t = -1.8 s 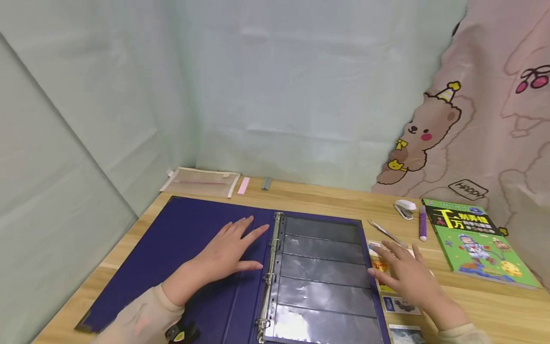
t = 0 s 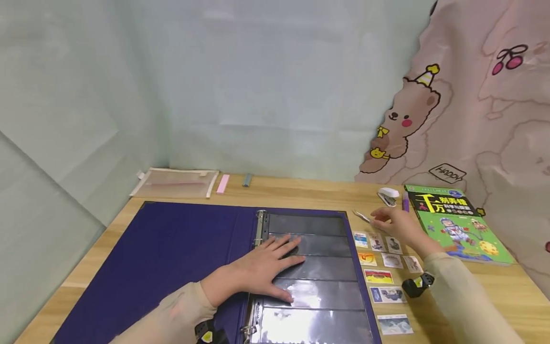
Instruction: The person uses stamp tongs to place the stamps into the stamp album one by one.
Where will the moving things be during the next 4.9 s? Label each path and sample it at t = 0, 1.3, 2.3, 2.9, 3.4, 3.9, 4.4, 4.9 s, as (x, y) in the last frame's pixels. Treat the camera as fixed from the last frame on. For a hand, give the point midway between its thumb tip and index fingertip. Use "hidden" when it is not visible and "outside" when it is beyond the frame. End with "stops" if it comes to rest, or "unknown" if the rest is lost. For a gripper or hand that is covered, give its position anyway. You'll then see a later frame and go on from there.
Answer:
metal stamp tongs: (366, 219) (367, 219) (374, 207) (382, 207) (390, 221) (391, 229) (390, 233) (389, 235)
right hand: (364, 220) (364, 223) (371, 214) (380, 214) (387, 226) (391, 233) (390, 236) (389, 238)

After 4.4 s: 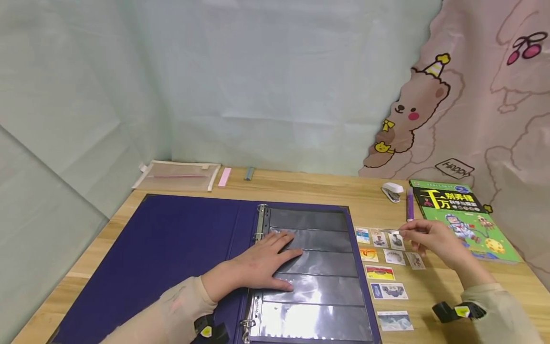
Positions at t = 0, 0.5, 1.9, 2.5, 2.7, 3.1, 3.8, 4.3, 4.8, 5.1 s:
right hand: (393, 233) (392, 235) (385, 235) (382, 234) (381, 234) (381, 236) (381, 233) (385, 232) stops

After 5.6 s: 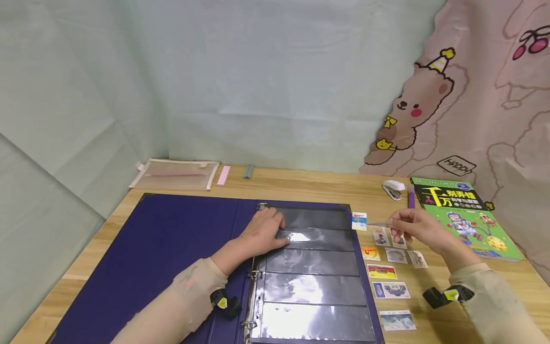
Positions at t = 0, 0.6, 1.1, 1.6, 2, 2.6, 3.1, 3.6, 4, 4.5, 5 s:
metal stamp tongs: (382, 225) (372, 220) (358, 218) (337, 213) (320, 214) (312, 221) (312, 227) (311, 229) (316, 220) (313, 223) (312, 223)
blue and white stamp: (359, 221) (348, 217) (335, 216) (316, 212) (302, 214) (295, 224) (295, 232) stops
right hand: (382, 226) (371, 221) (356, 219) (334, 215) (318, 216) (310, 221) (311, 226) (313, 226) (317, 219) (313, 220) (312, 221)

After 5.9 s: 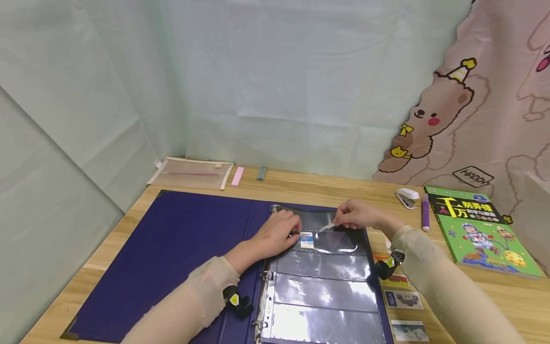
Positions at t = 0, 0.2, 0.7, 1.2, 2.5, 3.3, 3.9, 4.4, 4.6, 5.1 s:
metal stamp tongs: (327, 227) (331, 224) (349, 217) (374, 219) (422, 241) (422, 244) (418, 244) (414, 245) stops
right hand: (330, 225) (333, 223) (350, 220) (377, 220) (424, 242) (422, 245) (419, 245) (417, 245) (414, 246) (411, 245)

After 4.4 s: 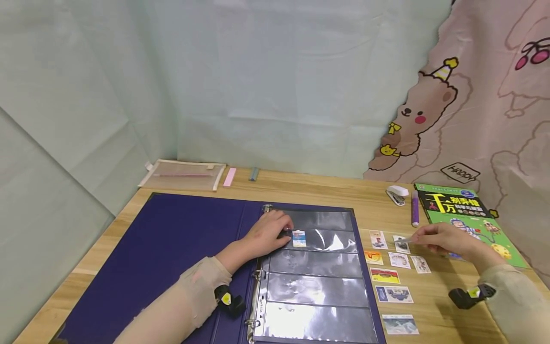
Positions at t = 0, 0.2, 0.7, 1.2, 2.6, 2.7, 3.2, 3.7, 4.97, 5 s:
metal stamp tongs: (404, 241) (403, 241) (400, 241) (399, 242) (392, 239) (392, 239) (391, 238) (394, 234) (377, 216) (377, 216)
pale pink portrait stamp: (378, 240) (377, 240) (374, 240) (372, 241) (368, 238) (368, 238) (368, 239) (372, 236) (353, 216) (352, 216)
right hand: (406, 241) (404, 242) (401, 241) (400, 243) (392, 239) (392, 239) (392, 237) (395, 233) (379, 216) (377, 216)

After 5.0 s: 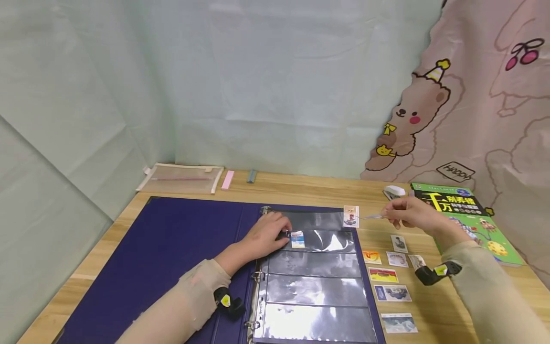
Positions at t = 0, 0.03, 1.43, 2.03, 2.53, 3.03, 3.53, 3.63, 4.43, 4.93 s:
metal stamp tongs: (375, 216) (374, 216) (336, 222) (335, 228) (335, 230) (333, 221) stops
pale pink portrait stamp: (351, 216) (350, 216) (316, 225) (315, 235) (315, 239) (314, 239) (315, 239) stops
right hand: (376, 215) (375, 215) (336, 221) (334, 227) (334, 228) (332, 220) stops

